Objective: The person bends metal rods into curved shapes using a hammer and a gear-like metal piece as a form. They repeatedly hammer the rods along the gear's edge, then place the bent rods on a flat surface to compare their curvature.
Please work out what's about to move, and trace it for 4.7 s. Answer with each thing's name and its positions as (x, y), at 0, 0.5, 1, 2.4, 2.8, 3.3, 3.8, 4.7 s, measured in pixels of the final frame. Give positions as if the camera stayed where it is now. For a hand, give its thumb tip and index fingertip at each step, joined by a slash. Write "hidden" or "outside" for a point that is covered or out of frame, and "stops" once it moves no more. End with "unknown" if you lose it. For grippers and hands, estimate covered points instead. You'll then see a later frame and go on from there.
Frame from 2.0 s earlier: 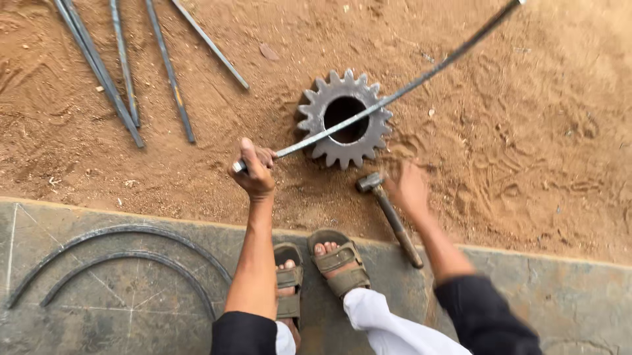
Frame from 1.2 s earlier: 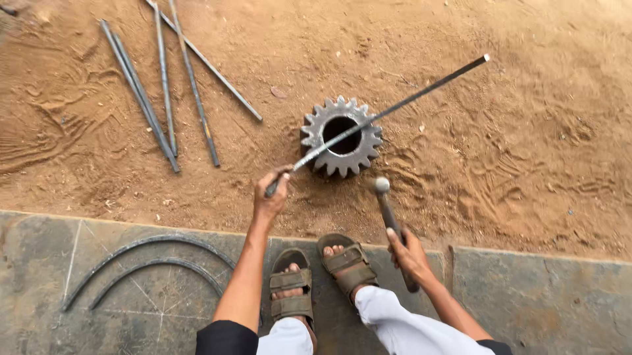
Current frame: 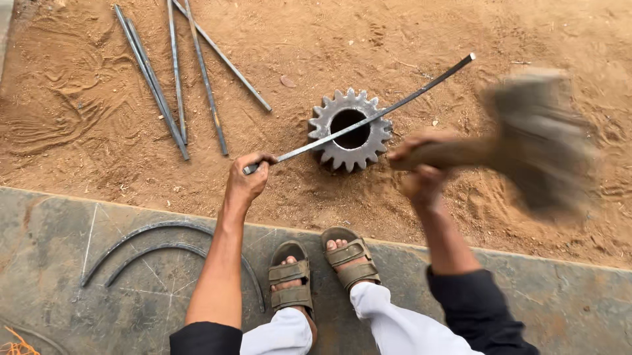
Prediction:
long curved square steel rod: (355, 126) (350, 134) (329, 142) (300, 143) (289, 140) (291, 142) (288, 144) (239, 158)
wooden-handled hammer: (494, 151) (486, 118) (408, 143) (397, 138) (369, 135) (385, 124) (387, 200) (393, 196)
left hand: (265, 163)/(273, 165) (263, 155)/(271, 157) (254, 145)/(260, 143) (228, 113)/(234, 109) (218, 107)/(216, 109) (228, 99)/(223, 95) (242, 101)/(237, 104) (198, 151)/(175, 109)
right hand: (416, 162)/(407, 153) (451, 172)/(438, 159) (399, 170)/(394, 180) (386, 178)/(390, 182) (362, 166)/(371, 168) (375, 168)/(383, 167) (390, 230)/(400, 227) (248, 136)/(249, 134)

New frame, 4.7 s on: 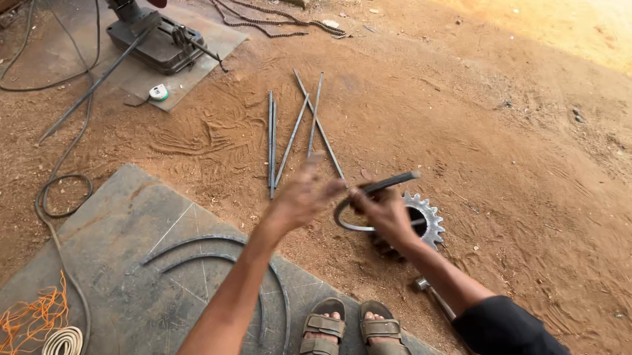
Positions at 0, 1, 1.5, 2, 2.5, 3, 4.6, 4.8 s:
long curved square steel rod: (341, 209) (201, 238) (238, 253) (244, 258) (244, 259) (243, 257) (234, 251) (239, 249)
left hand: (336, 188)/(313, 162) (181, 242)/(171, 234) (210, 253)/(210, 242) (215, 253)/(212, 243) (197, 247)/(198, 244) (196, 252)/(194, 248) (227, 247)/(229, 245) (230, 243)/(232, 241)
right hand: (357, 196)/(354, 196) (273, 310)/(278, 298) (284, 323)/(292, 318) (287, 322)/(294, 315) (289, 326)/(294, 320) (288, 324)/(293, 316) (291, 322)/(294, 312) (293, 320)/(294, 311)

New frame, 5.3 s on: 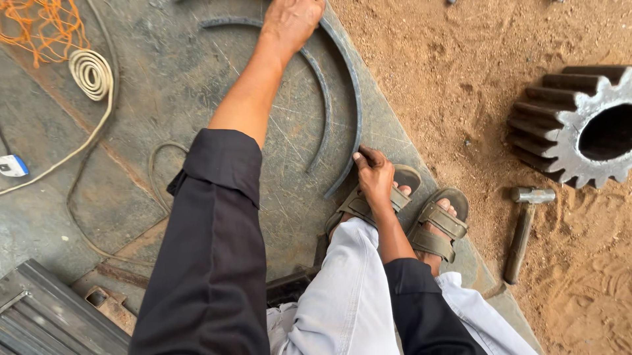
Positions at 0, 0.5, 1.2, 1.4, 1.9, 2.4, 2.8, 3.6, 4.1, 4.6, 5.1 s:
long curved square steel rod: (330, 34) (327, 38) (325, 46) (328, 51) (331, 52) (331, 52) (331, 41) (332, 38) (332, 41) (332, 53) (334, 55)
right hand: (356, 154)/(363, 145) (353, 156)/(357, 148) (350, 158)/(352, 151) (349, 158)/(352, 151) (349, 158)/(350, 151) (349, 158)/(352, 150) (352, 156)/(355, 151) (355, 155)/(359, 150) (354, 156)/(357, 150) (352, 159)/(354, 155) (352, 160)/(353, 155)

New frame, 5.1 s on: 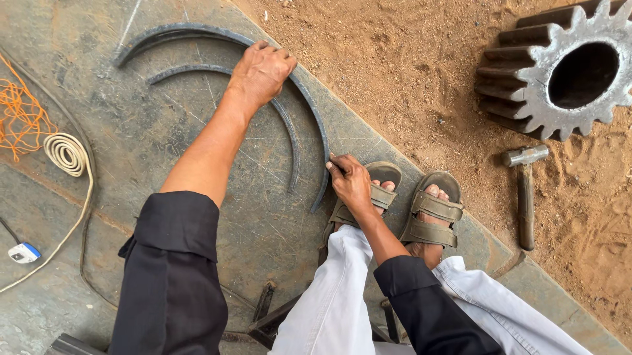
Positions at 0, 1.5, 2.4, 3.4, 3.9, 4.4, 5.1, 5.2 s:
long curved square steel rod: (283, 67) (283, 38) (286, 34) (280, 23) (283, 24) (282, 32) outside outside
left hand: (277, 69)/(288, 66) (285, 53)/(295, 47) unknown
right hand: (330, 164)/(331, 158) (340, 157)/(344, 150) (343, 156)/(349, 149) (346, 153)/(351, 145) (347, 153)/(351, 145) (344, 156)/(349, 147) (445, 103)/(455, 98) (529, 99)/(538, 94)

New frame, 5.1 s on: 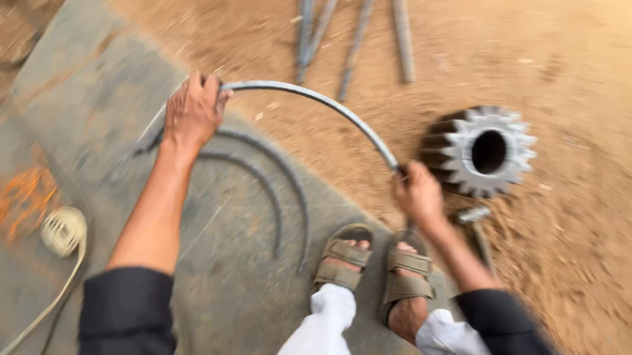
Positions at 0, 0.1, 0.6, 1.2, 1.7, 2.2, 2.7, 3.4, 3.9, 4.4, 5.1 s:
long curved square steel rod: (311, 95) (354, 90) (459, 165) (461, 158) (472, 155) (469, 154) (485, 157) (474, 156) (484, 154) (499, 155) (515, 149)
wooden-handled hammer: (484, 242) (484, 242) (484, 242) (463, 247) (465, 245) (493, 192) (480, 182) outside (545, 203) (510, 189) (525, 195)
left hand: (233, 94)/(218, 89) (281, 91)/(266, 86) (391, 145)/(382, 146) (383, 145)/(373, 146) (389, 153)/(383, 153) (381, 150)/(372, 152) (403, 158)/(389, 163) (405, 119)/(396, 142) (412, 125)/(403, 145) (402, 143)/(400, 159) (415, 149)/(411, 166)
right hand: (395, 176)/(402, 172) (453, 170)/(458, 167) (577, 185)/(572, 178) (453, 253)/(466, 252) (454, 254)/(461, 259) (478, 207)/(471, 213) (470, 195)/(465, 204) (599, 243)/(590, 228) (520, 220)/(509, 220) (505, 201)/(506, 208) (502, 212)/(498, 216)

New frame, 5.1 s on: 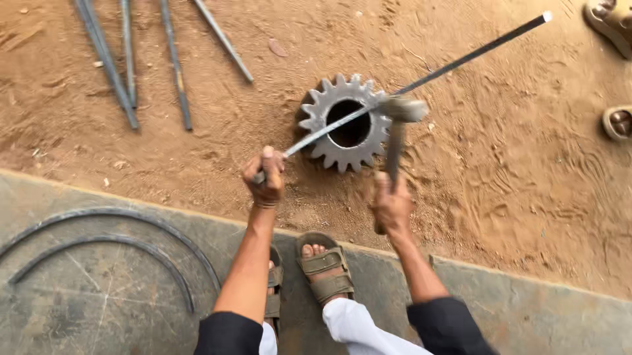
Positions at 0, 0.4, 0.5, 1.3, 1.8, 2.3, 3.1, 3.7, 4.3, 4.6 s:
long curved square steel rod: (385, 101) (384, 100) (384, 100) (301, 117) (293, 122) (153, 102) (148, 199) (158, 199) (160, 200) (163, 204)
wooden-handled hammer: (396, 148) (532, 189) (381, 152) (397, 217) stops
left hand: (264, 152)/(277, 165) (274, 151)/(288, 166) (274, 151)/(287, 167) (210, 170)/(200, 145) (189, 208)/(164, 198) outside outside (19, 255)/(12, 243) (83, 212)/(81, 208) (82, 213)/(77, 212)
right hand: (382, 173)/(387, 175) (406, 170)/(414, 156) (370, 174)/(379, 167) (425, 139)/(407, 147) (375, 169)/(379, 173) (266, 197)/(268, 173) (220, 270)/(228, 260) (221, 265)/(229, 255) stops

